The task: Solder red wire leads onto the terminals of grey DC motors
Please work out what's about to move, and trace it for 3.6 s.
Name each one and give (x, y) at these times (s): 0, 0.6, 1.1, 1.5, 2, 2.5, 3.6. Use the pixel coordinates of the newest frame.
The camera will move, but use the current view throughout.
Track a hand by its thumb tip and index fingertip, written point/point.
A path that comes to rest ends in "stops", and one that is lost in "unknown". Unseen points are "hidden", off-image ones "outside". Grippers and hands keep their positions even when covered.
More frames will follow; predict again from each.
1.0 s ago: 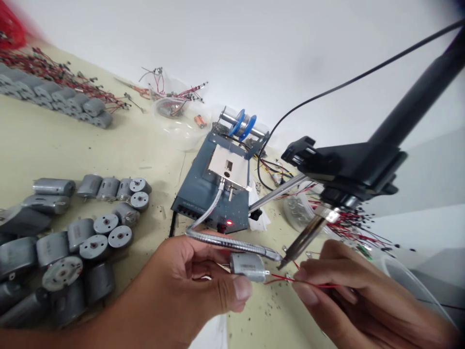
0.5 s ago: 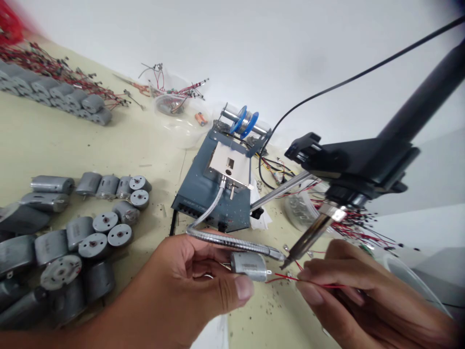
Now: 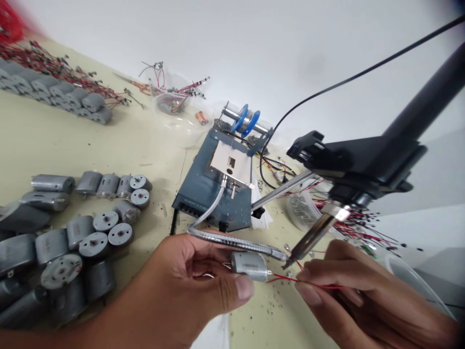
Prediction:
grey DC motor: (250, 267) (252, 266) (258, 262) (257, 260) (260, 262) (261, 263) (253, 264)
red wire lead: (311, 283) (310, 282) (322, 278) (324, 277) (327, 279) (324, 278) (312, 279)
left hand: (281, 286)/(260, 263) (269, 275)/(252, 257) (290, 280)/(265, 246) (298, 271)/(266, 245) (299, 275)/(261, 239) (287, 262)/(261, 237) (266, 261)/(249, 241)
right hand: (294, 276)/(298, 287) (290, 274)/(292, 282) (294, 267)/(297, 274) (297, 270)/(300, 277) (297, 267)/(301, 276) (301, 270)/(301, 277) (297, 273)/(295, 277)

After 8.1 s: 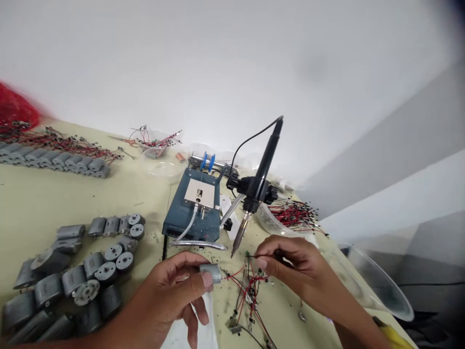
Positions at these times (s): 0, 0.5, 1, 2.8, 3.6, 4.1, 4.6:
grey DC motor: (211, 274) (215, 302) (224, 344) outside stops
red wire lead: (237, 282) (244, 333) outside outside stops
tangled bunch of red and black wires: (251, 294) (255, 277) (275, 261) hidden hidden hidden hidden
left hand: (215, 273)/(205, 269) (222, 289)/(210, 292) (231, 326)/(220, 333) unknown
right hand: (253, 255)/(258, 268) (289, 233)/(288, 244) (304, 234)/(312, 245) unknown

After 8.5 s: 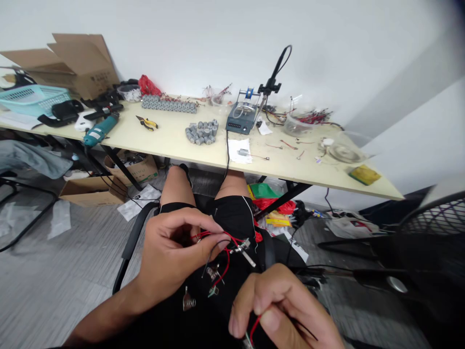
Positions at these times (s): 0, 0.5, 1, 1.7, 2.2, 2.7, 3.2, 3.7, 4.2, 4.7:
tangled bunch of red and black wires: (219, 260) (208, 225) (210, 217) (223, 204) (223, 229) (222, 251) (221, 241) (186, 256) (231, 239) (221, 267)
red and black lead with small board: hidden (357, 283) (292, 157) (286, 163) stops
left hand: (229, 236)/(224, 235) (210, 207)/(210, 208) (209, 198)/(208, 199) (218, 194)/(214, 183) (225, 201)/(216, 209) (171, 189)/(169, 199) (216, 207)/(210, 217) (137, 161)/(138, 174) (190, 245)/(186, 247) (156, 192)/(186, 223)

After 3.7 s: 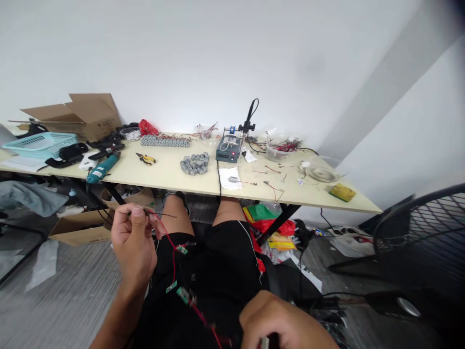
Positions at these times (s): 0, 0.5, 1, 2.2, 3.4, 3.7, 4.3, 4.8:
tangled bunch of red and black wires: (185, 291) (225, 269) (220, 301) (232, 276) (204, 225) (206, 219) (222, 238) (216, 261)
red and black lead with small board: hidden hidden hidden hidden hidden hidden (247, 225) (244, 247)
left hand: (142, 203)/(141, 213) (187, 276)/(184, 280) (158, 231)/(183, 256) (229, 266)/(234, 265) (193, 225)/(193, 215) (195, 222)/(193, 212) (222, 231)/(213, 225) (230, 259)/(229, 259)
right hand: outside (247, 246)/(242, 255) (240, 278)/(236, 288) (246, 276)/(239, 269) (304, 182)/(306, 181) (308, 182)/(312, 181) (257, 242)/(251, 233) (237, 249)/(230, 239)

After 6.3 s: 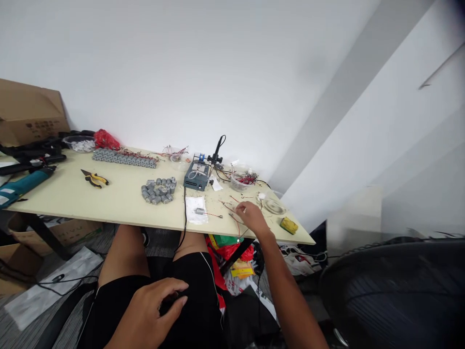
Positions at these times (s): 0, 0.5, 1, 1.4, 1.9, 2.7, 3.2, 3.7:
tangled bunch of red and black wires: (169, 302) (158, 318) (149, 331) (143, 340) outside outside (161, 335) (161, 330)
right hand: (231, 210)/(233, 207) (231, 209)/(233, 205) (263, 214)/(267, 211) (252, 236)/(257, 232) (238, 240)/(242, 237) (166, 323)/(168, 320) (185, 303)/(186, 306) unknown

